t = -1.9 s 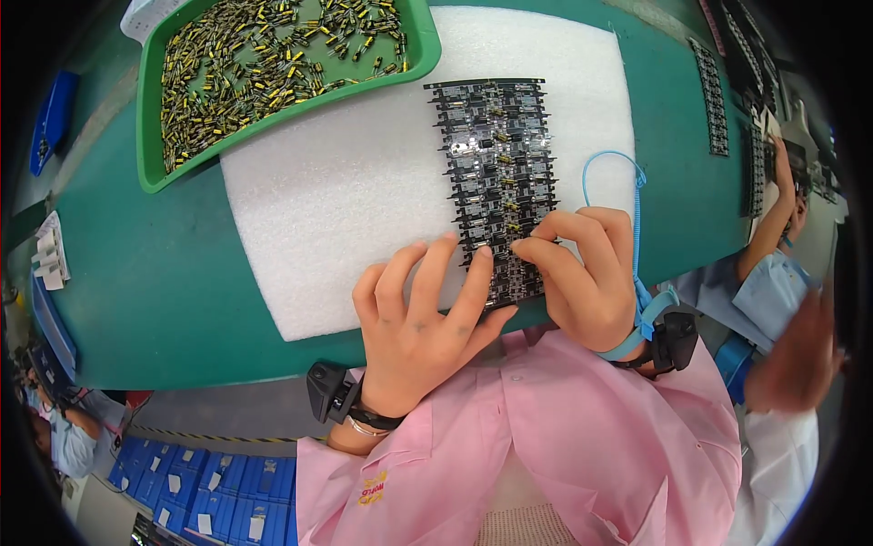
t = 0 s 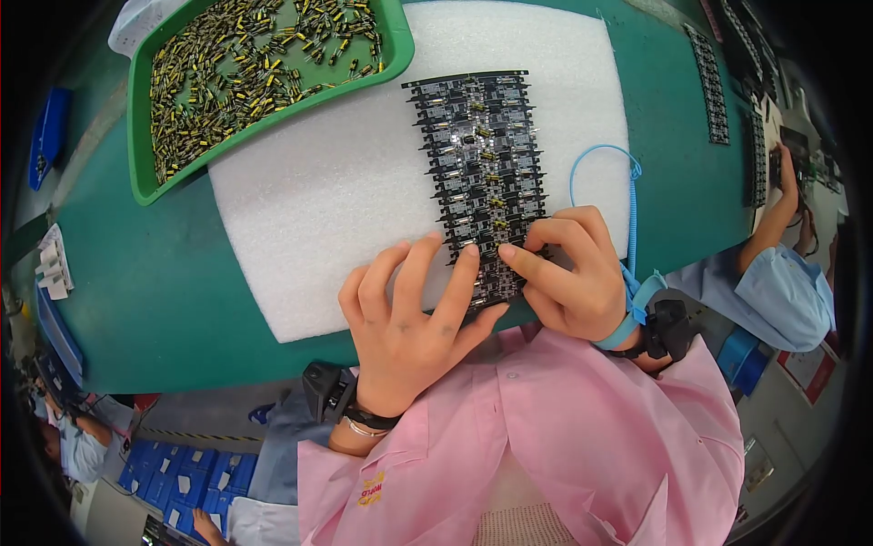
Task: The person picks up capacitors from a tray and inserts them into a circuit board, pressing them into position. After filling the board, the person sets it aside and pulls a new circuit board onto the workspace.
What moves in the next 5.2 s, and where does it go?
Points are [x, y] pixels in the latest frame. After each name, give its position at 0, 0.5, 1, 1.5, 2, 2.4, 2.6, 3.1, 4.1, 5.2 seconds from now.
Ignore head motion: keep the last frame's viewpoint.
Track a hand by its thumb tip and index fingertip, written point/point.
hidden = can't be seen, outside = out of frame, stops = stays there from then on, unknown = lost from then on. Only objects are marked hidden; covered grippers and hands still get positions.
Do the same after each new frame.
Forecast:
right hand: [540, 274]/[504, 246] [572, 257]/[549, 233] [547, 283]/[531, 262] [523, 292]/[503, 265] [529, 290]/[504, 257] [535, 287]/[505, 256] [536, 286]/[506, 254] [542, 282]/[509, 254] [538, 270]/[509, 228] [513, 203]/[512, 189]

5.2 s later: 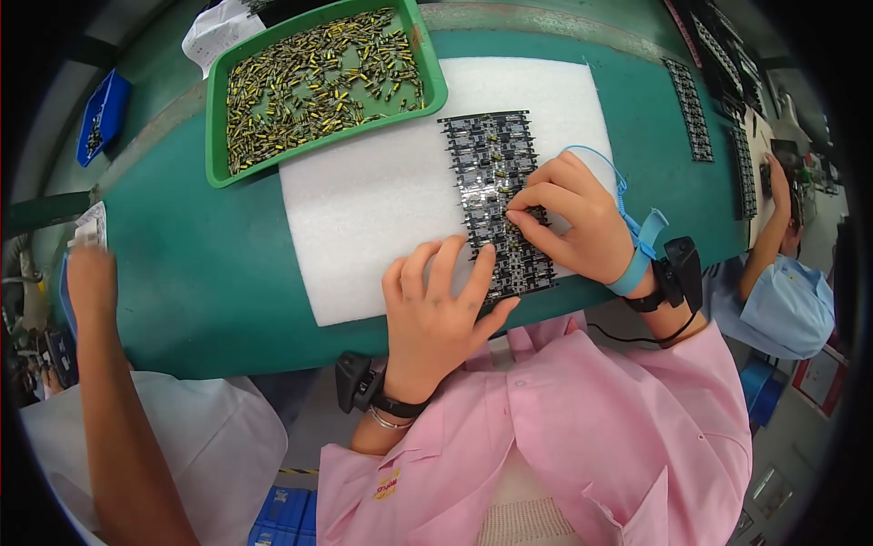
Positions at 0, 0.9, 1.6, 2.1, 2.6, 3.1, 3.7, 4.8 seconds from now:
small black and yellow capacitor: [506, 212] [528, 201] [504, 212] [504, 210] [496, 292] [496, 320] [490, 315] hidden
right hand: [521, 217]/[519, 204] [544, 209]/[541, 195] [518, 221]/[518, 204] [517, 215]/[517, 203] [515, 293]/[516, 279] [512, 327]/[511, 310] [502, 320]/[502, 304] [521, 176]/[500, 134]

